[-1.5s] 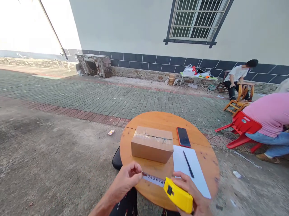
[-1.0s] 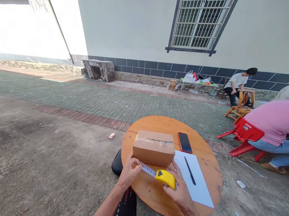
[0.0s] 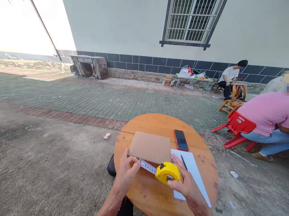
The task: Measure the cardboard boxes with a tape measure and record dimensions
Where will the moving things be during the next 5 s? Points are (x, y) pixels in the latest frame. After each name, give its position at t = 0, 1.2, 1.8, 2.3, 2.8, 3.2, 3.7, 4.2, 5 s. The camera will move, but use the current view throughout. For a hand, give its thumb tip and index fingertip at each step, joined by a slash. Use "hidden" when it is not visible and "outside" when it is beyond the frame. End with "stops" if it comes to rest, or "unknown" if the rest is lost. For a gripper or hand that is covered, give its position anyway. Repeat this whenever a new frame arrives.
yellow tape measure: (168, 173) (155, 187) (149, 176) (145, 176) (145, 177) (142, 177) stops
left hand: (139, 162)/(139, 167) (150, 128)/(148, 127) (150, 133)/(148, 131) unknown
right hand: (170, 182)/(164, 170) (151, 186)/(158, 176) (144, 176)/(153, 162) (141, 176)/(150, 163) (139, 177)/(150, 163) (136, 179)/(148, 163) stops

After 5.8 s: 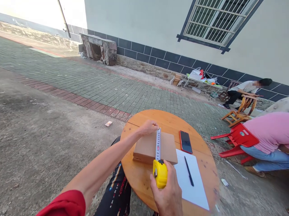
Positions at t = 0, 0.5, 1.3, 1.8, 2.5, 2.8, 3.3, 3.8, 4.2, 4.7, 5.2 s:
yellow tape measure: (160, 173) (165, 203) (147, 177) (145, 167) stops
black pen: (189, 171) (189, 171) (189, 171) (189, 171) (189, 171) (189, 171) (204, 172) (208, 172) (199, 168) (194, 166) (192, 166)
left hand: (160, 128)/(159, 129) (151, 201)/(157, 184) (138, 169)/(130, 156) (137, 147)/(135, 139) (139, 213)/(143, 203) (175, 204)/(182, 195) (179, 190)/(183, 182) (180, 189)/(184, 182) (182, 187)/(185, 179) (183, 188)/(185, 178) (182, 188)/(184, 177)
right hand: (155, 173)/(165, 161) (162, 212)/(169, 194) (155, 195)/(154, 179) (163, 168)/(169, 156) (183, 184)/(177, 180) (200, 179)/(189, 172) (207, 170)/(200, 166) (207, 166)/(203, 166) (194, 161)/(191, 160) (189, 159)/(186, 161) (188, 160)/(185, 161)

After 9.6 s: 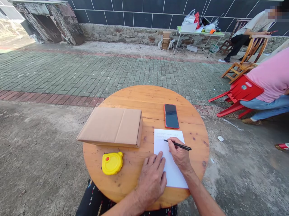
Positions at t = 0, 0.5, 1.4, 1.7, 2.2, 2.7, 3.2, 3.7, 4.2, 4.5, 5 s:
black pen: (177, 145) (178, 145) (179, 145) (179, 145) (179, 145) (181, 144) (180, 145) (181, 145) (182, 147) (179, 156) (174, 157)
right hand: (169, 140)/(167, 142) (170, 140)/(168, 143) (171, 139)/(169, 142) (171, 140)/(169, 142) (172, 140)/(169, 142) (173, 139)/(170, 141) (172, 139)/(170, 141) (172, 140)/(171, 142) (175, 140)/(173, 136) (180, 152)/(173, 144) (182, 163)/(175, 152)

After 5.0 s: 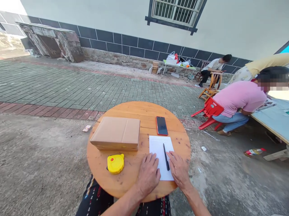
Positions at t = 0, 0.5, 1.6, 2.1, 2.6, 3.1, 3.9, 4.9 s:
brown cardboard box: (116, 133) (116, 133) (116, 133) (118, 135) (122, 138) (121, 140) stops
yellow tape measure: (116, 163) (116, 163) (121, 166) (127, 166) (127, 167) (125, 175) outside outside
left hand: (157, 169)/(159, 160) (158, 170)/(160, 161) (110, 182)/(109, 166) (95, 135)/(98, 129) (103, 141)/(103, 133) (98, 193)/(101, 178) outside unknown
right hand: (171, 160)/(166, 153) (167, 162)/(165, 154) (122, 177)/(124, 160) (134, 165)/(142, 151) (140, 164)/(145, 151) (122, 187)/(126, 166) outside outside

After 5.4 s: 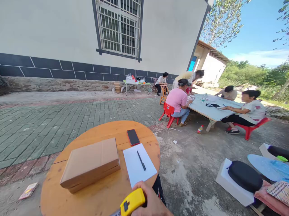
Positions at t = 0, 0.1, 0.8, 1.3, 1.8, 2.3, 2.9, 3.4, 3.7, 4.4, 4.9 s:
brown cardboard box: (91, 164) (91, 164) (91, 164) (94, 156) (97, 173) stops
yellow tape measure: (132, 202) (134, 199) (123, 149) (115, 139) (124, 176) (124, 177) (124, 148) (120, 139) (123, 141) (125, 137) (126, 137)
right hand: outside/(132, 195) outside/(134, 190) (123, 151)/(123, 148) (114, 139)/(114, 138) (125, 183)/(122, 171) (125, 183)/(124, 171) (123, 153)/(126, 147) (117, 140)/(120, 138) (119, 141)/(122, 139) (124, 140)/(124, 136) (127, 141)/(127, 138)

